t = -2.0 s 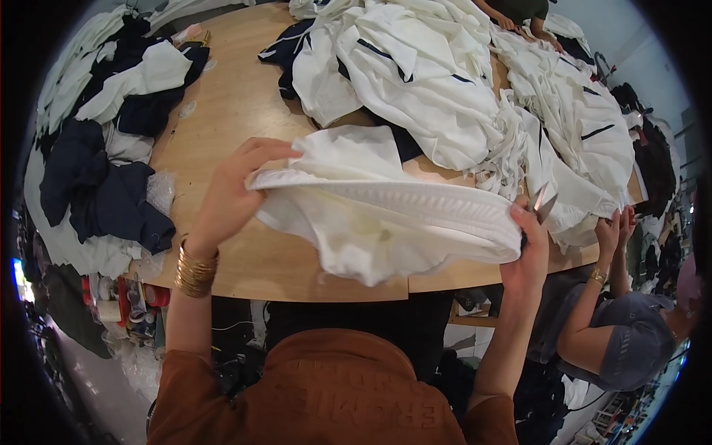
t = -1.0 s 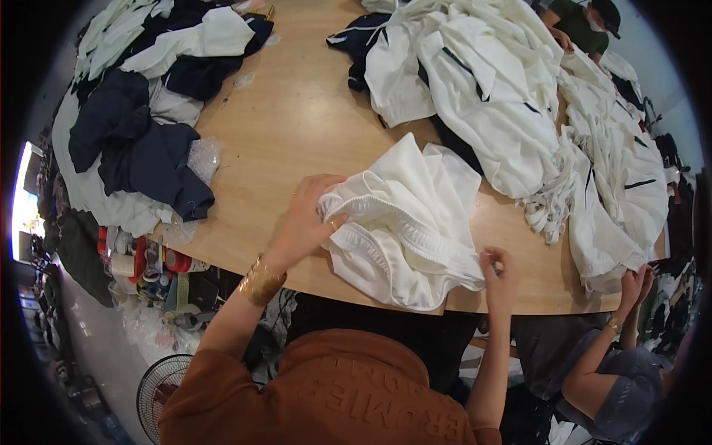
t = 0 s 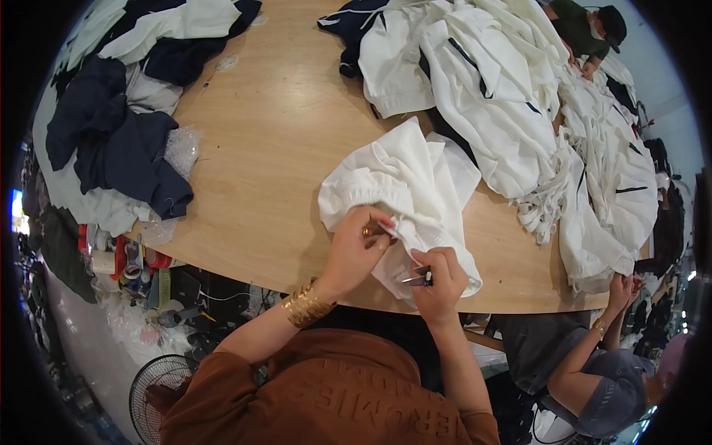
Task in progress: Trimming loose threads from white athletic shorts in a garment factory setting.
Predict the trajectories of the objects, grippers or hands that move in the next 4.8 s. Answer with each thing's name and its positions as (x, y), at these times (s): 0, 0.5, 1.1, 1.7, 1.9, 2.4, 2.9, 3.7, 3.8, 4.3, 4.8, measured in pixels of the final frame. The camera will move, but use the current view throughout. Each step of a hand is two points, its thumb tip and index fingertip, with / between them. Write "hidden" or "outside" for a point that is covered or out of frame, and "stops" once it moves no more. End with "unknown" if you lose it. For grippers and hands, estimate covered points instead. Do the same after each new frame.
white shorts with navy stripe: (403, 200) (404, 205) (401, 205) (402, 206) (402, 206) (403, 207) (410, 218) (409, 222) (380, 205) (369, 224) (338, 199)
blue thread snips: (422, 278) (412, 297) (413, 251) (406, 254) (406, 254) (413, 252) (519, 247) (527, 250) stops
left hand: (388, 236)/(386, 222) (382, 228)/(380, 229) (379, 231)/(381, 238) (385, 229)/(386, 237) (384, 231)/(386, 239) (378, 230)/(381, 240) (317, 219)/(306, 181) (372, 145)/(399, 149) (329, 144)/(357, 143) (336, 220)/(313, 173) (262, 115)/(288, 104)
right hand: (414, 265)/(417, 252) (412, 281)/(411, 270) (406, 260)/(420, 246) (404, 263)/(417, 254) (403, 263)/(418, 253) (410, 262)/(419, 249) (518, 247)/(529, 235) (406, 216)/(410, 184) (401, 200)/(401, 172) (390, 182)/(379, 163) (368, 211)/(377, 154)

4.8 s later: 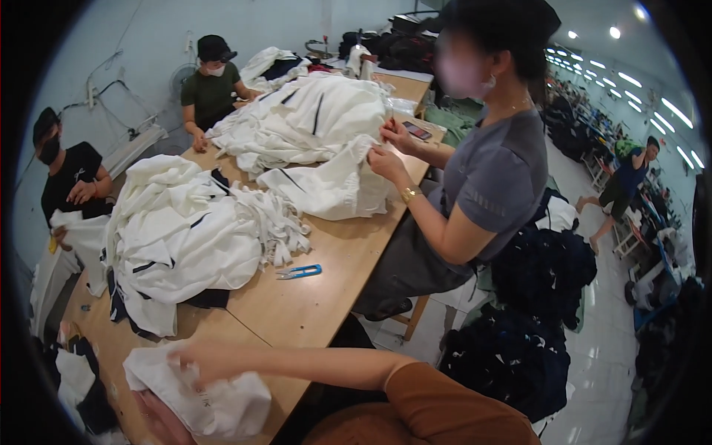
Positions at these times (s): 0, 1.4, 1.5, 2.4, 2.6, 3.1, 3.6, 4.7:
white shorts with navy stripe: (200, 395) (194, 333) (186, 324) (186, 334) (184, 347) (162, 358) (150, 307) (225, 354)
left hand: (139, 397)/(143, 381) (158, 390)/(147, 372) (153, 387)/(140, 370) (162, 302)/(160, 291) (121, 296)/(134, 288) (65, 352)/(78, 332) (69, 345)/(78, 334) (213, 430)/(196, 419)
right hand: (199, 387)/(175, 363) (195, 216)/(206, 209) (189, 210)/(198, 202) (126, 272)/(126, 253) (191, 319)/(189, 321) (216, 337)/(208, 331) (220, 143)/(217, 142) (327, 303)/(324, 303)

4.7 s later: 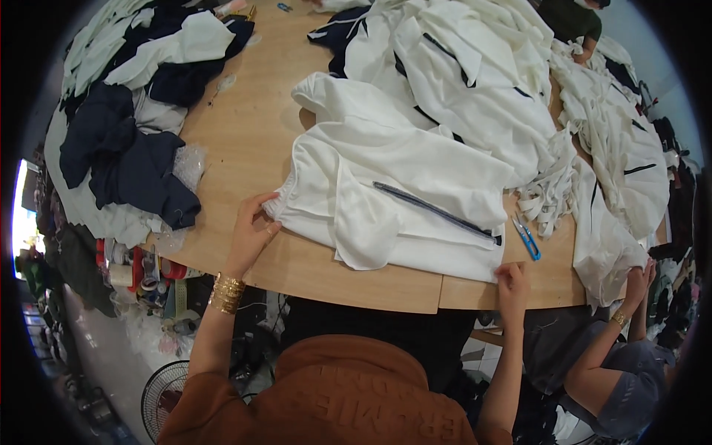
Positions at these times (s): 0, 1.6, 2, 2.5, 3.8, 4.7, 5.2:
white shorts with navy stripe: (389, 195) (390, 211) (409, 204) (435, 210) (389, 206) (395, 219) (388, 249)
blue thread snips: (526, 238) (534, 250) (534, 264) (515, 290) (507, 233) (550, 258) (535, 288)
left hand: (278, 226)/(276, 199) (293, 281)/(286, 286) (344, 270)/(333, 270) (377, 271)/(383, 263) (282, 173)/(286, 174) (307, 215)/(307, 178) (267, 258)/(269, 235)
right hand: (499, 276)/(499, 274) (542, 252)/(533, 249) (535, 268)/(531, 266) (507, 283)/(512, 274) (492, 227)/(497, 227) (537, 247)/(542, 255) (522, 281)/(523, 280)

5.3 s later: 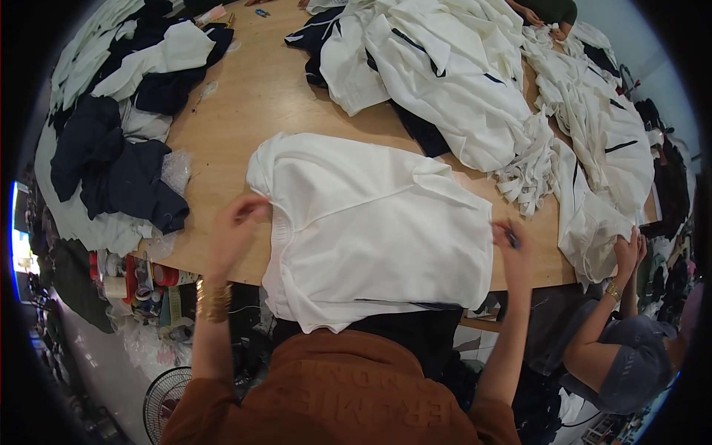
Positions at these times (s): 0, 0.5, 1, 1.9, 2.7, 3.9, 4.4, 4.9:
blue thread snips: (512, 237) (421, 200) (418, 201) (415, 204) stops
left hand: (265, 213)/(266, 200) (376, 199)/(371, 198) (351, 207)/(351, 211) (240, 220)/(245, 232) (246, 223)/(232, 213) (245, 221)/(242, 222) (245, 222)/(242, 222) unknown
right hand: (495, 229)/(493, 225) (417, 204)/(418, 189) (417, 206)/(415, 189) stops

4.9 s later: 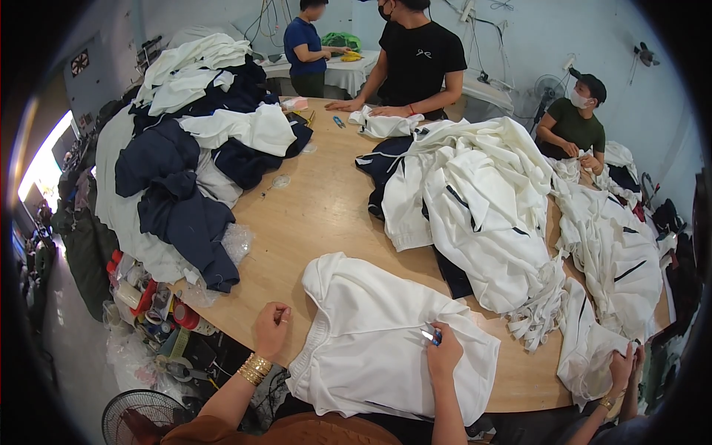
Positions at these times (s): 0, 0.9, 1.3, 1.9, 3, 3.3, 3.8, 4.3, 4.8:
white shorts with navy stripe: (387, 342) (385, 343) (385, 347) (397, 357) (410, 356) (396, 353) (392, 358) (395, 358) (399, 355)
blue thread snips: (434, 336) (477, 304) (484, 315) (434, 354) (380, 345) (386, 335) (375, 335) (366, 334) (503, 337)
right hand: (435, 340)/(435, 326) (469, 300)/(472, 289) (475, 312)/(477, 308) (413, 345)/(416, 338) (367, 341)/(373, 337) (376, 335)/(382, 325) (366, 341)/(381, 333) (361, 339)/(375, 334) (488, 327)/(502, 320)

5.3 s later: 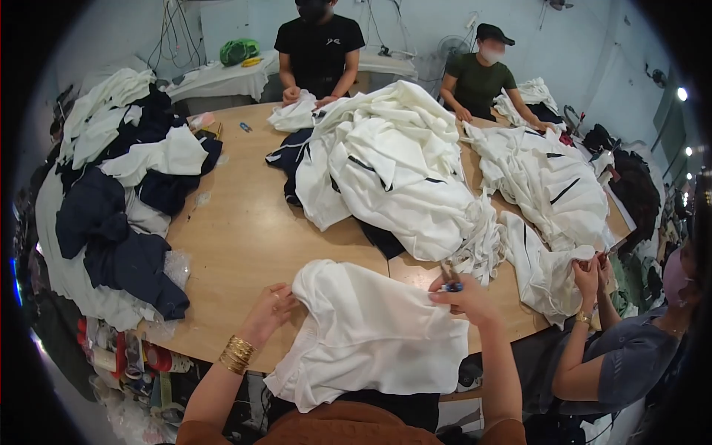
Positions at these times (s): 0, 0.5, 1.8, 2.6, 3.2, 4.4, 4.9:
white shorts with navy stripe: (373, 332) (370, 333) (323, 296) (337, 304) (336, 301) (329, 299) (336, 316)
blue thread snips: (451, 283) (498, 248) (423, 275) (466, 319) (451, 342) (462, 343) (455, 300)
left hand: (287, 289)/(290, 287) (331, 283)/(337, 277) (252, 301)/(249, 294) (227, 285)/(231, 284) (288, 354)/(288, 340) (264, 311)/(259, 301) (257, 305)/(253, 292)
right hand: (428, 298)/(429, 299) (474, 256)/(478, 247) (409, 279)/(416, 275) (448, 323)/(448, 321) (434, 337)/(438, 336) (439, 351)/(439, 341) (438, 299)/(438, 296)

